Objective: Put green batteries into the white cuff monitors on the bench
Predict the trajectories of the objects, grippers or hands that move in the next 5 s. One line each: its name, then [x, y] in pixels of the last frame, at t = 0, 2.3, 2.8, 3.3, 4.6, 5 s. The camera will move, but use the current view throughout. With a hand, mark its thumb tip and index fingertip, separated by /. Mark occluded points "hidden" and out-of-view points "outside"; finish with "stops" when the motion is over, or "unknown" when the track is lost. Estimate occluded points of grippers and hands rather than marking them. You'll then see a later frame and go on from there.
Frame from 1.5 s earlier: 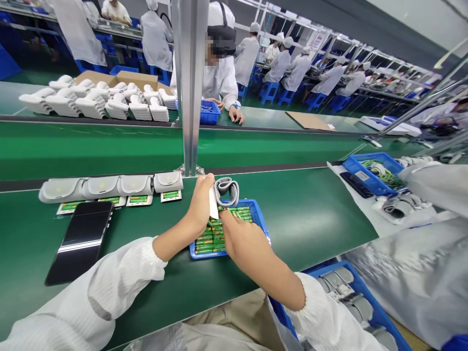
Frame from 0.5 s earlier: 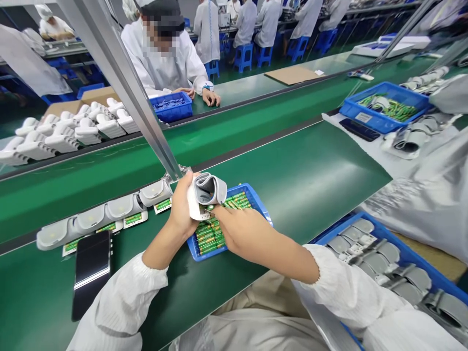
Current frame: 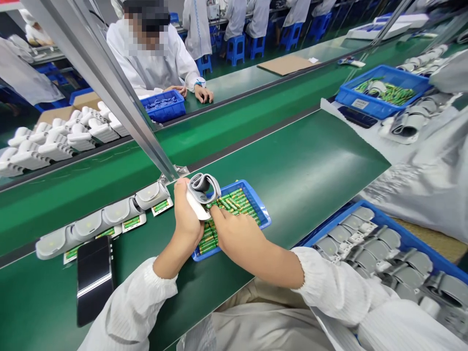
right hand: [225, 222]/[217, 222] [212, 218]/[203, 210] [211, 239]/[205, 245] [206, 248]/[203, 252] [208, 224]/[199, 228] [208, 245]/[198, 227]

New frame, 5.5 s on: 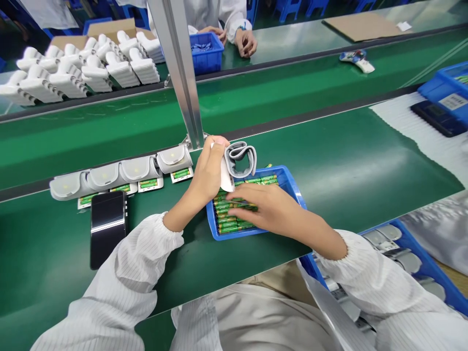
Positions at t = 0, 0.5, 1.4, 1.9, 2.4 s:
right hand: [232, 209]/[225, 200] [244, 193]/[235, 192] [252, 196]/[245, 196] [266, 191]/[259, 196] [245, 195]/[240, 197]

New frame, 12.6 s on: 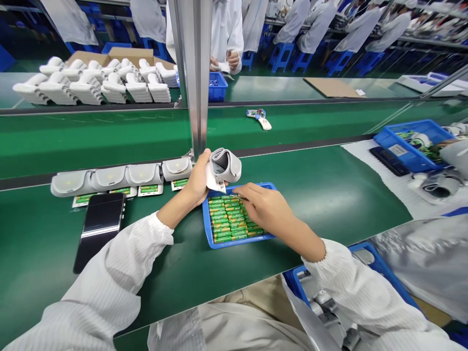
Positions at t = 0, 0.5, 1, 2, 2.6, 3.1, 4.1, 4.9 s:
white wrist monitor with grey cuff: [222, 169] [224, 165] [227, 161] [262, 147] [260, 148] stops
right hand: [246, 197]/[232, 192] [250, 203]/[231, 196] [252, 163]/[242, 153] [269, 137]/[262, 149] [265, 142]/[262, 153] [264, 142]/[261, 153] [260, 146]/[259, 151] [257, 146]/[258, 152]

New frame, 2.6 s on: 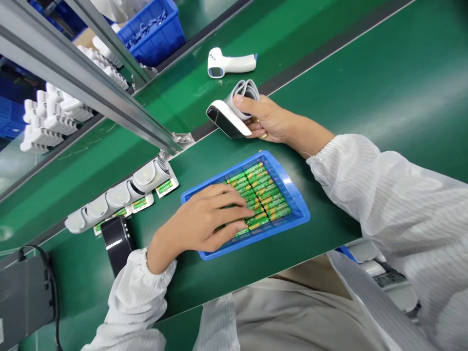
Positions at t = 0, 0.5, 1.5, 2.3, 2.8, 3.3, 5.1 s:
white wrist monitor with grey cuff: [233, 110] [234, 111] [234, 114] [235, 114] [233, 114] [233, 116] [213, 133]
left hand: [243, 224]/[256, 220] [233, 225]/[228, 189] [244, 244]/[250, 220] [243, 242]/[243, 215] [241, 242]/[244, 217] [240, 243]/[245, 218] [251, 265]/[234, 229]
right hand: [230, 100]/[243, 113] [231, 100]/[242, 113] [226, 109]/[239, 110] [224, 110]/[239, 112] [225, 111]/[239, 110] [224, 116]/[237, 110] [152, 170]/[170, 159]

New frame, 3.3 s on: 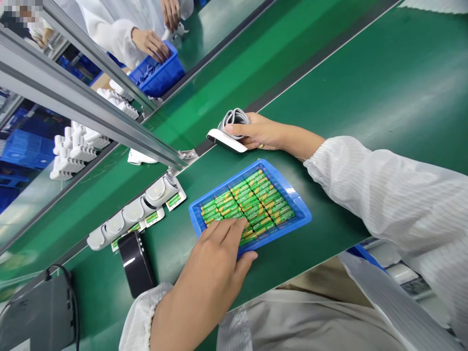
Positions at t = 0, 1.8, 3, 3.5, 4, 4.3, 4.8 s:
white wrist monitor with grey cuff: [230, 133] [212, 151] [224, 139] stops
left hand: [248, 249]/[250, 224] [259, 271]/[241, 236] [241, 235]/[225, 202] [224, 221]/[226, 199] [201, 218]/[212, 198] [205, 216]/[214, 199] [227, 219]/[230, 204]
right hand: [221, 134]/[234, 126] [163, 187]/[178, 175] [217, 135]/[223, 137] [217, 136]/[225, 138] stops

